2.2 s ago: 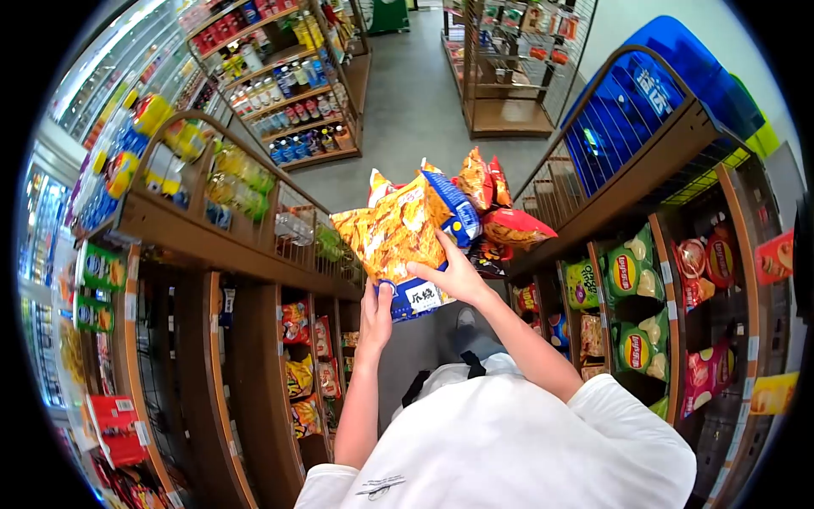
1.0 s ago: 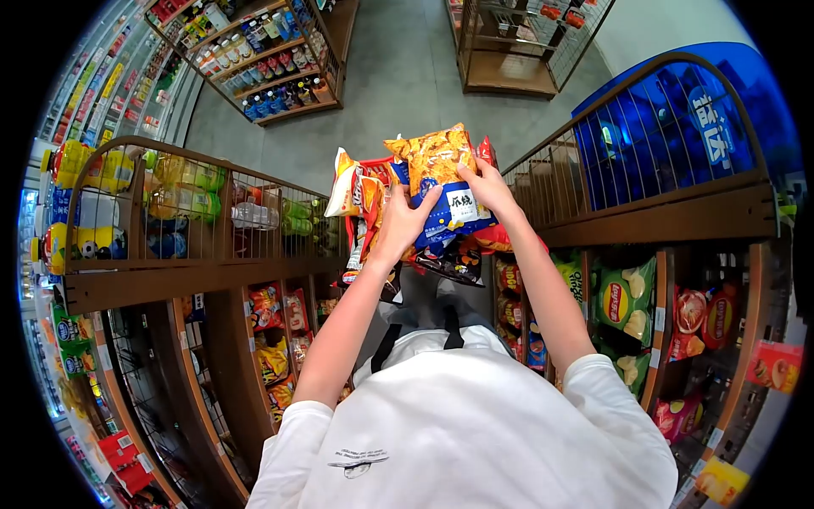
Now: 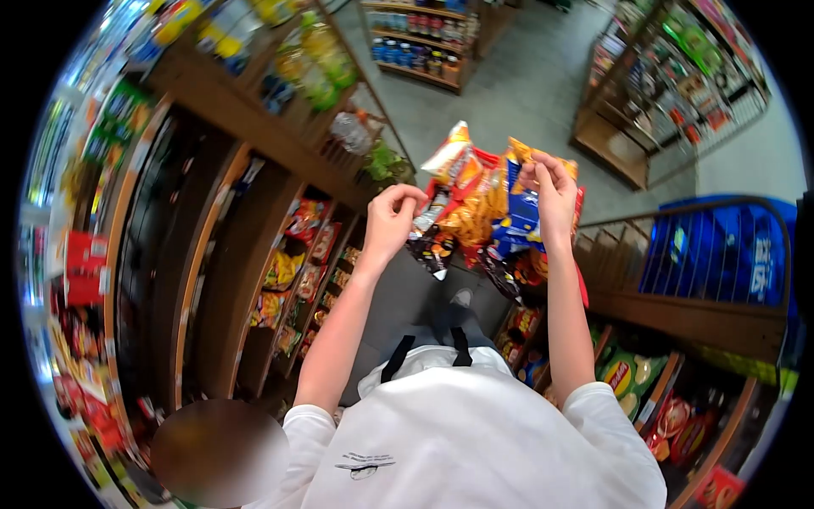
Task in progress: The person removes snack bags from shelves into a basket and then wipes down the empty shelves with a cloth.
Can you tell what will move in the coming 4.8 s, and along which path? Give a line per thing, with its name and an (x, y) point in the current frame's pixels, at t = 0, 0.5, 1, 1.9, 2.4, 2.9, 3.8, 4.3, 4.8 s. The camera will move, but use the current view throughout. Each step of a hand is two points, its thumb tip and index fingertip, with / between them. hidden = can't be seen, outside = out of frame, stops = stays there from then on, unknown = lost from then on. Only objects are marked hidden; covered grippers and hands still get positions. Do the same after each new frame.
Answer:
orange and blue snack bag: hidden hidden hidden hidden hidden (246, 177) (243, 291) (255, 384) (246, 402)
left hand: (413, 197)/(424, 199) (274, 317)/(282, 316) (260, 357)/(269, 353) (249, 275)/(244, 277) (246, 214)/(228, 217) (250, 187)/(229, 187) (253, 306)/(265, 313) (276, 397)/(278, 399) (275, 421)/(248, 412)
right hand: (540, 163)/(532, 155) (308, 234)/(306, 226) (252, 289)/(265, 293) (255, 191)/(257, 188) (256, 182)/(250, 174) (250, 177)/(254, 152) (256, 285)/(262, 270) (280, 389)/(266, 371) (257, 407)/(238, 375)

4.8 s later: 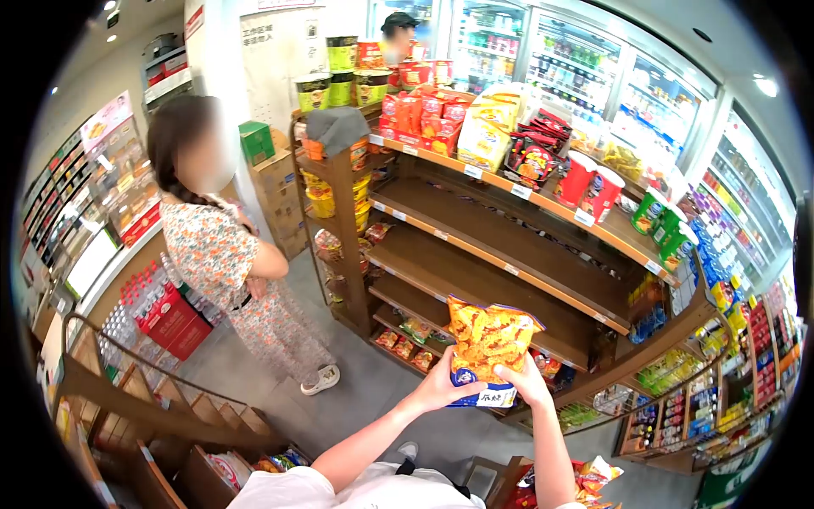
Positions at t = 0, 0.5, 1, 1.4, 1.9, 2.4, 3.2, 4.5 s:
orange and blue snack bag: (488, 352) (591, 349) (579, 397) (564, 402) (511, 376) (469, 361) (605, 500) (603, 482)
left hand: (484, 386)/(470, 347) (582, 342)/(548, 261) (562, 445)/(556, 389) (541, 440)/(540, 391) (490, 400)/(485, 366) (449, 383)/(443, 352) (614, 495)/(602, 489) (615, 464)/(602, 469)
right hand: (493, 368)/(501, 342) (604, 374)/(610, 355) (577, 422)/(593, 401) (556, 427)/(577, 409) (496, 407)/(520, 387) (463, 387)/(490, 370) outside (618, 479)/(607, 497)

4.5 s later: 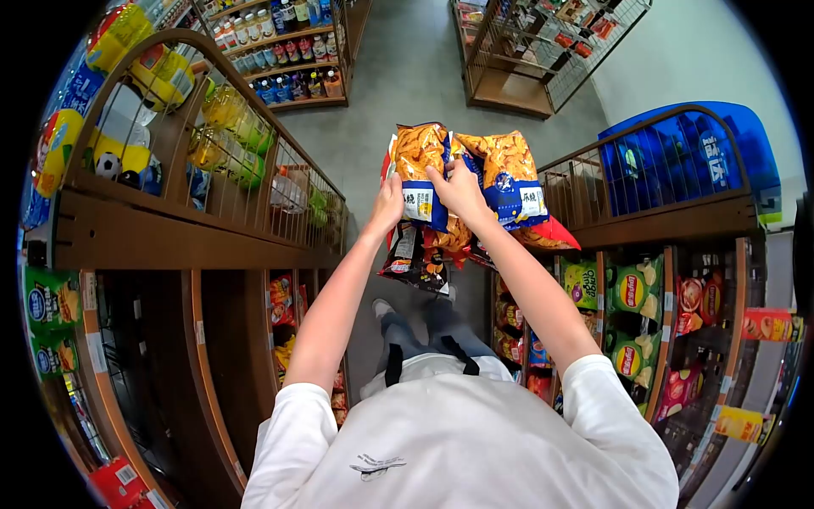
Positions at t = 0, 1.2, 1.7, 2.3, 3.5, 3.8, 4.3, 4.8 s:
orange and blue snack bag: (421, 173) (407, 175) (406, 177) (406, 186) (400, 201) stops
left hand: (396, 172)/(399, 177) (398, 191)/(385, 185) (397, 203)/(380, 198) (396, 212)/(379, 208) (324, 410)/(323, 401) outside/(355, 500) outside outside
right hand: (427, 168)/(450, 167) (407, 185)/(433, 176) (408, 194)/(434, 181) (405, 201)/(433, 197) (306, 364)/(311, 358) (311, 481)/(321, 470) outside outside

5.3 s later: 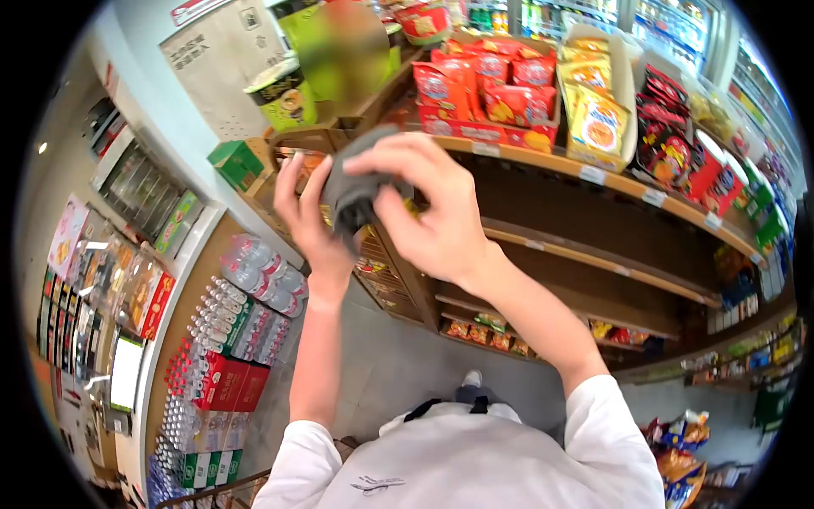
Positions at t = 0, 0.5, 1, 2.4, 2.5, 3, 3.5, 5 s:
dark gray cleaning cloth: (361, 186) (482, 368) (525, 332) (481, 209) (472, 206) (469, 197) (464, 185) (509, 211)
left hand: (357, 194)/(325, 161) (472, 354)/(467, 359) (496, 305)/(497, 313) (481, 255)/(478, 222) (482, 255)/(478, 221) (486, 253)/(481, 219) (484, 249)/(475, 215) (486, 245)/(478, 216)
right hand: (393, 187)/(363, 167) (491, 383)/(484, 332) (538, 291)/(529, 297) (481, 209)/(490, 212) (465, 196)/(462, 210) (461, 212)/(455, 191) (447, 183)/(451, 165) (497, 222)/(486, 202)

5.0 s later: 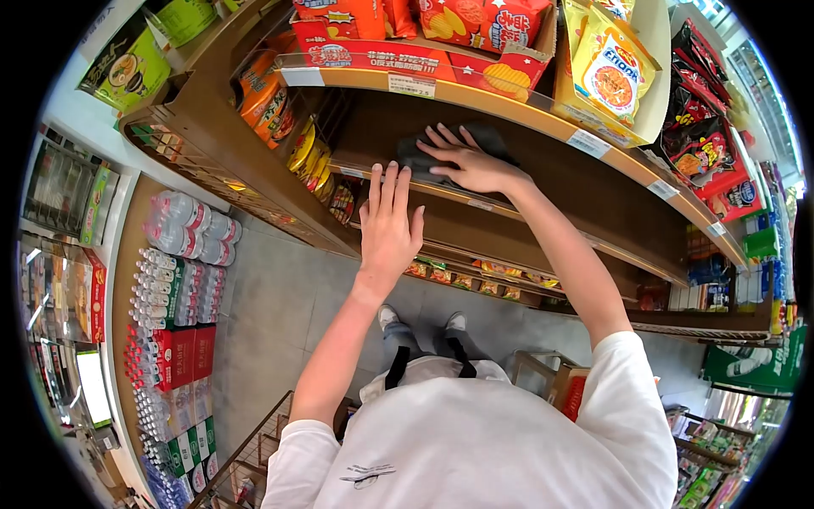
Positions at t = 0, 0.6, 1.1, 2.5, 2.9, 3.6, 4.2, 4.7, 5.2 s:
dark gray cleaning cloth: (452, 157) (517, 163) (509, 172) (536, 147) (583, 190) (576, 200) (609, 191) (608, 186) (605, 219)
left hand: (417, 209)/(406, 171) (427, 205)/(415, 170) (478, 223)/(482, 194) (483, 221)/(486, 196) (485, 223)/(487, 196) (556, 254)/(564, 221) stops
right hand: (433, 172)/(420, 144) (499, 164)/(504, 137) (494, 193)/(489, 153) (523, 144)/(520, 123) (582, 198)/(577, 175) (573, 221)/(566, 200) (599, 197)/(603, 176) (608, 189)/(603, 168) (605, 228)/(596, 213)

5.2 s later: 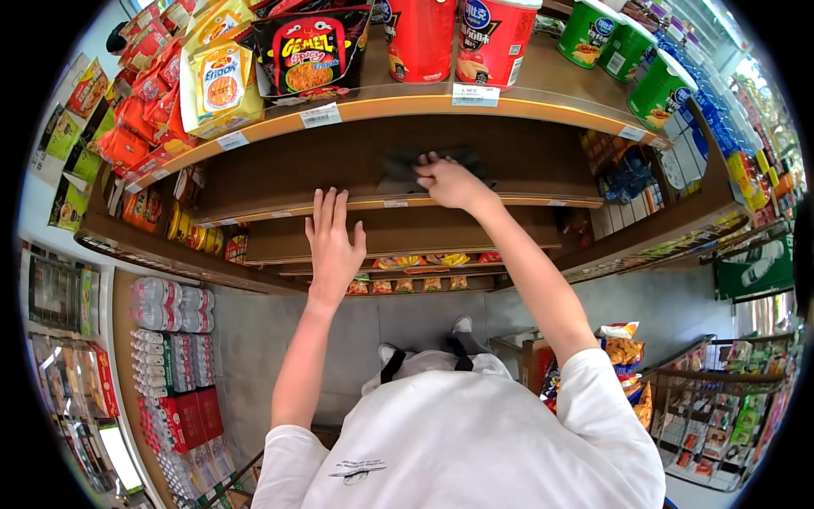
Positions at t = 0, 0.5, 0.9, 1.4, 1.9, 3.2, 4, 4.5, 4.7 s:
dark gray cleaning cloth: (430, 172) (473, 131) (461, 169) (444, 166) (521, 136) (575, 163) (306, 168) (233, 170) (216, 182)
left hand: (355, 225)/(345, 195) (355, 224)/(344, 195) (355, 224)/(344, 195) (451, 226)/(438, 187) (457, 219)/(442, 187) (456, 220)/(441, 187) (303, 334)/(291, 324) (263, 354)/(261, 349) (243, 325)/(242, 319)
right hand: (430, 181)/(421, 170) (461, 130)/(463, 116) (446, 177)/(447, 168) (447, 169)/(444, 157) (510, 145)/(507, 130) (575, 173)/(576, 168) (326, 148)/(309, 151) (238, 163)/(229, 148) (216, 173)/(204, 159)

